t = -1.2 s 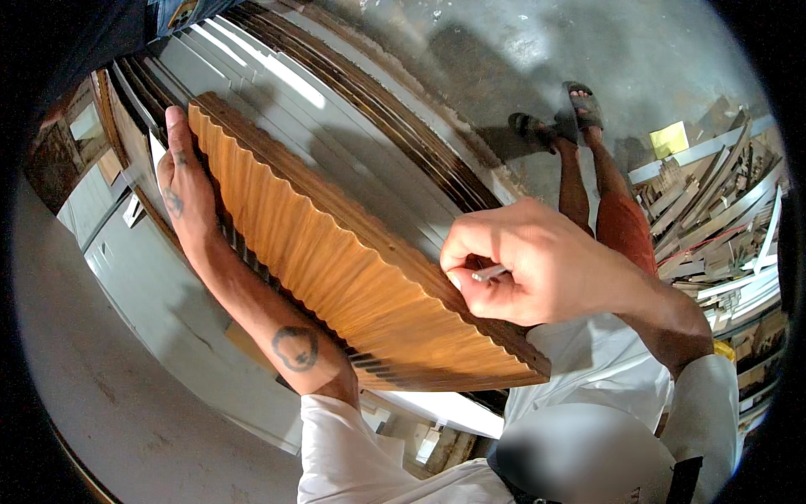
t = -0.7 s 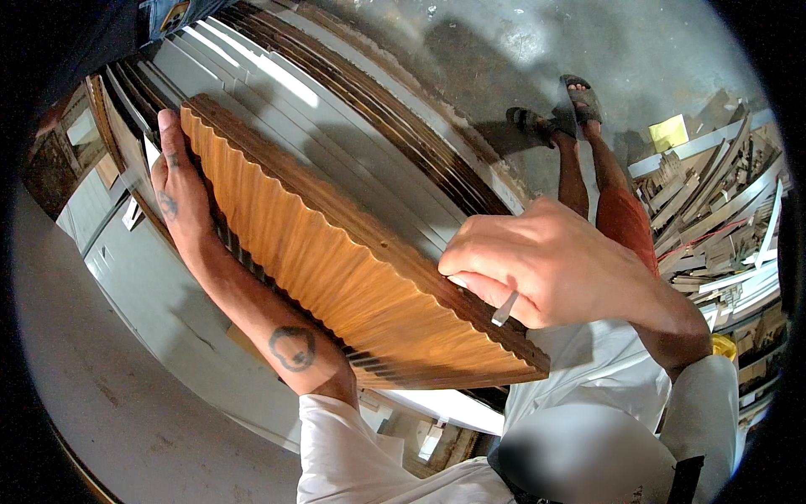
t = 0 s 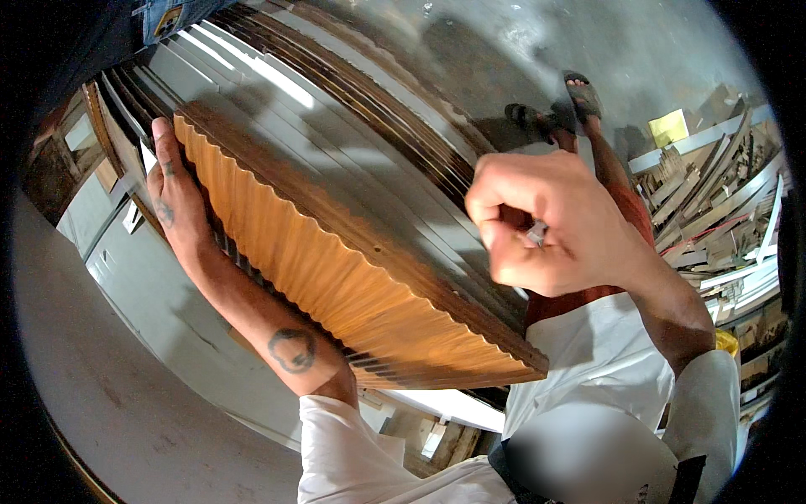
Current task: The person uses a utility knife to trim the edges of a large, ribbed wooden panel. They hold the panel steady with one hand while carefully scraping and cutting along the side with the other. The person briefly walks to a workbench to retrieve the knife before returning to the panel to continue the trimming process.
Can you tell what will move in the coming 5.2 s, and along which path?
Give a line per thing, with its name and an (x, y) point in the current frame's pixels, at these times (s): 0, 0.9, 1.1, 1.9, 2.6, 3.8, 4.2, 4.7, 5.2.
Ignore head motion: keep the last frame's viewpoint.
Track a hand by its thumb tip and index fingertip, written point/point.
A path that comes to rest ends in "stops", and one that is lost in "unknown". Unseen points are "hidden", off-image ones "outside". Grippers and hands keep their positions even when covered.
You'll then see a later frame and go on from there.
ribbed wooden panel: (334, 272) (340, 274) (340, 277) (345, 275) (363, 288) (308, 344) (287, 325) (301, 317) (333, 207)
utility knife with yellow handle: (536, 234) (531, 330) (529, 332) (533, 337) (566, 354) (559, 349) (424, 234) (321, 84) outside
left hand: (157, 121)/(190, 132) (159, 117)/(192, 128) (159, 115)/(194, 133) (163, 112)/(174, 133) (157, 115)/(177, 121) (157, 110)/(186, 124) (208, 246)/(212, 233) (237, 296)/(248, 294) (291, 306)/(295, 307)
right hand: (483, 258)/(502, 233) (465, 352)/(464, 296) (464, 351)/(466, 298) (465, 348)/(474, 314) (525, 354)/(508, 366) (503, 341)/(527, 357) (381, 252)/(422, 249) (366, 214)/(401, 178) (212, 31)/(274, 10)

